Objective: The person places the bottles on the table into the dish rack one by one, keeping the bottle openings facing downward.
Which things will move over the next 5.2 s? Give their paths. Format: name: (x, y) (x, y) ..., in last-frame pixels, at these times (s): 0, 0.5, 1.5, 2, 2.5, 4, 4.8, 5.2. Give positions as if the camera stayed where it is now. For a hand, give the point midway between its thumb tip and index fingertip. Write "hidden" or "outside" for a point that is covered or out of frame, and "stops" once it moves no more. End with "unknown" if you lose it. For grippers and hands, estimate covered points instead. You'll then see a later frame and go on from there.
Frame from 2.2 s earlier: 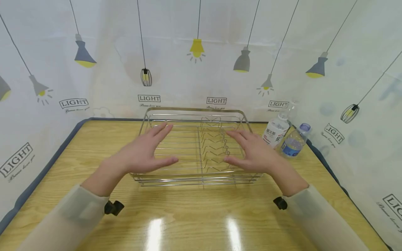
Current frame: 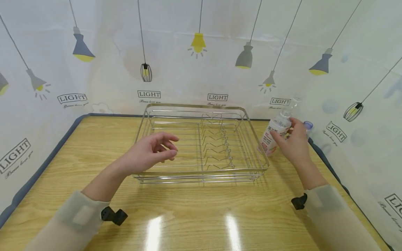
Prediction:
plastic bottle with pink and white label: (276, 131) (277, 130) (258, 121) (225, 127) (207, 140) (198, 139) (199, 140) (199, 142)
left hand: (180, 146) (181, 146) (185, 140) (192, 136) (195, 131) (182, 136) (179, 137) (189, 144)
right hand: (278, 124) (279, 120) (259, 109) (229, 116) (205, 130) (215, 141) (221, 144) (218, 144)

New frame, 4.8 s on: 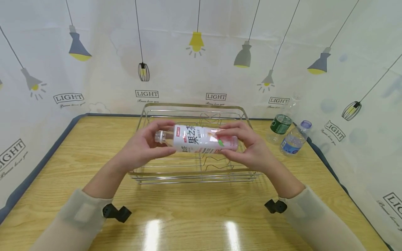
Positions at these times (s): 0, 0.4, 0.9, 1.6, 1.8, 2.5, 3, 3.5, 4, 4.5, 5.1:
plastic bottle with pink and white label: (197, 139) (197, 142) (197, 143) (195, 136) (192, 129) (189, 126) (190, 128) (193, 130) (194, 129) (199, 126) (203, 120)
left hand: (177, 137) (187, 144) (193, 145) (189, 139) (186, 132) (185, 125) (187, 126) (189, 127) (187, 126) (173, 132) (139, 143)
right hand: (220, 144) (217, 144) (214, 144) (219, 130) (223, 126) (209, 127) (203, 122) (200, 122) (200, 122) (205, 119) (208, 114)

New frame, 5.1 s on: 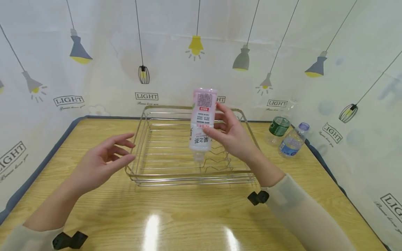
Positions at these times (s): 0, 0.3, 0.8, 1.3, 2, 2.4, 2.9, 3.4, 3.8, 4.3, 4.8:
plastic bottle with pink and white label: (202, 122) (202, 117) (195, 101) (181, 89) (163, 88) (156, 91) (156, 101) (155, 108) (154, 111) stops
left hand: (139, 145) (132, 154) (136, 158) stops
right hand: (208, 116) (208, 111) (201, 96) (188, 85) (171, 84) (164, 87) (164, 96) (161, 103) (160, 106) (162, 108) (161, 111)

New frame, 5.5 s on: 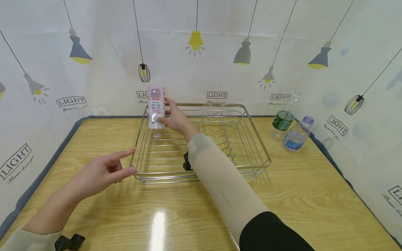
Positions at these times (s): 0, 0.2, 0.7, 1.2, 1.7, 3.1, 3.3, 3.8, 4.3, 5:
right hand: (164, 109) (164, 109) (166, 105) (168, 86) (181, 75) (301, 108) (309, 112) (305, 126) (299, 129) (297, 126)

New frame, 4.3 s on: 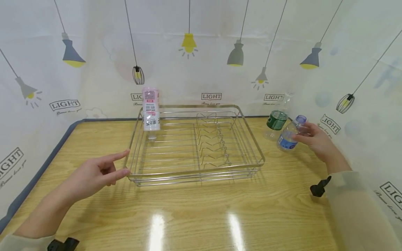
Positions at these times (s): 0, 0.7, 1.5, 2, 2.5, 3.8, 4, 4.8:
clear plastic bottle with blue label: (291, 134) (293, 130) (275, 110) (245, 115) (218, 123) (200, 141) (196, 140) (191, 139)
left hand: (133, 159) (133, 160) (138, 150) (162, 143) (183, 141) (194, 139) (190, 139) (180, 140)
right hand: (292, 128) (290, 125) (275, 108) (248, 112) (221, 120) (201, 139) (204, 137) (210, 137)

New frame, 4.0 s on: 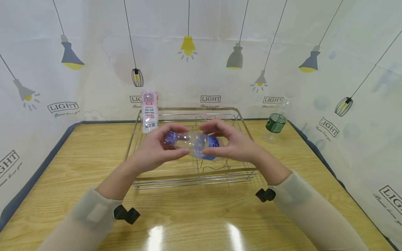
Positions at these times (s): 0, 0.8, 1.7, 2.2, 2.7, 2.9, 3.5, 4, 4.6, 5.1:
clear plastic bottle with blue label: (195, 144) (190, 142) (189, 143) (188, 139) (187, 135) (187, 135) (190, 136) (190, 137) (199, 120) (193, 106)
left hand: (189, 142) (179, 142) (190, 144) (188, 141) (186, 135) (186, 134) (189, 134) (187, 136) (157, 147) (136, 157)
right hand: (203, 140) (209, 140) (204, 135) (202, 129) (202, 126) (200, 128) (196, 129) (195, 130) (203, 115) (198, 102)

